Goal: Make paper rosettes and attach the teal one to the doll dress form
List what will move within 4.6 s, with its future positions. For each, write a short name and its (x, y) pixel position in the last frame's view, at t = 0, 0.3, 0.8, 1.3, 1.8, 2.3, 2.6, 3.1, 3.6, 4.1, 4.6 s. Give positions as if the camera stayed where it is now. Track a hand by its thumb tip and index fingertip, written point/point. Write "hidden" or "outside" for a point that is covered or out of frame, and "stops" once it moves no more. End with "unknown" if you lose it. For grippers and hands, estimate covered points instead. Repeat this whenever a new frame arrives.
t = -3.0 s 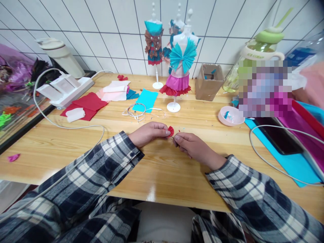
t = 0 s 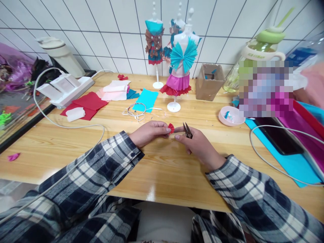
small black thread snips: (187, 131) (188, 131) (188, 129) (189, 131) (183, 135) (179, 140) stops
right hand: (175, 135)/(173, 134) (173, 136)/(173, 135) (179, 129)/(178, 137) (175, 135)/(174, 134) (182, 126)/(178, 141) (177, 132)/(177, 145) (176, 132)/(178, 145) (178, 132)/(179, 146) (175, 134)/(177, 148) stops

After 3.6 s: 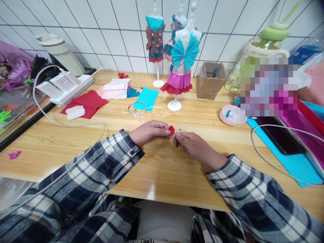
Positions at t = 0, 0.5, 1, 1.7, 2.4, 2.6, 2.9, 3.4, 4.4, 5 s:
small black thread snips: (178, 140) (177, 141) (177, 139) (187, 130) (188, 130) (187, 130) (188, 129) (188, 130) (179, 139) (177, 138)
right hand: (175, 133)/(177, 147) (174, 135)/(178, 148) (176, 133)/(180, 148) (175, 135)/(176, 136) (175, 135)/(175, 135) (175, 135)/(176, 136) (178, 131)/(175, 133) (174, 135)/(174, 135) (177, 131)/(179, 144) (176, 133)/(179, 145)

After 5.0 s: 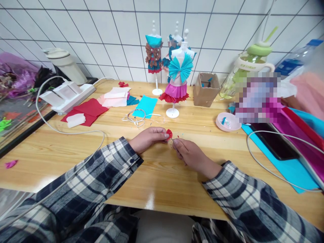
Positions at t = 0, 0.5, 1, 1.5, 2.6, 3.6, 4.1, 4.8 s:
red pleated paper rosette: (169, 134) (169, 136) (169, 138) (169, 139) (171, 139) (172, 137) (171, 141) (171, 135)
small black thread snips: (176, 145) (175, 146) (175, 146) (175, 148) (184, 138) (185, 137) (186, 135) (188, 135)
left hand: (170, 136)/(168, 140) (170, 138)/(168, 141) (170, 141)/(168, 144) (170, 142)/(169, 144) (172, 142)/(169, 145) (172, 140)/(170, 142) (173, 144)/(169, 146) (175, 141)/(174, 142)
right hand: (174, 140)/(178, 152) (174, 139)/(174, 153) (173, 141)/(176, 155) (171, 143)/(178, 156) (173, 144)/(173, 144) (173, 142)/(174, 143) (176, 138)/(173, 136) (175, 138)/(177, 140)

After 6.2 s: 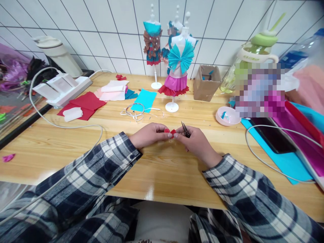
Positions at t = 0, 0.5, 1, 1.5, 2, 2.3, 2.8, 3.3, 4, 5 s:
red pleated paper rosette: (171, 132) (172, 132) (169, 124) (170, 125) (170, 125) (170, 126) (170, 127) (170, 128) (170, 129) (170, 126)
small black thread snips: (185, 130) (186, 130) (179, 135) (176, 136) stops
left hand: (174, 136)/(171, 139) (174, 135)/(172, 137) (170, 126)/(170, 127) (170, 126)/(169, 127) (170, 127)/(168, 129) (170, 127)/(169, 128) (170, 128)/(169, 129) (170, 129)/(169, 130) (170, 130)/(169, 132) (170, 128)/(168, 129)
right hand: (174, 135)/(175, 136) (175, 134)/(176, 135) (178, 128)/(173, 138) (176, 129)/(176, 143) (176, 130)/(176, 142) (175, 130)/(178, 142) (176, 130)/(176, 143) (175, 131)/(177, 144) (174, 132)/(178, 145) (175, 130)/(176, 142)

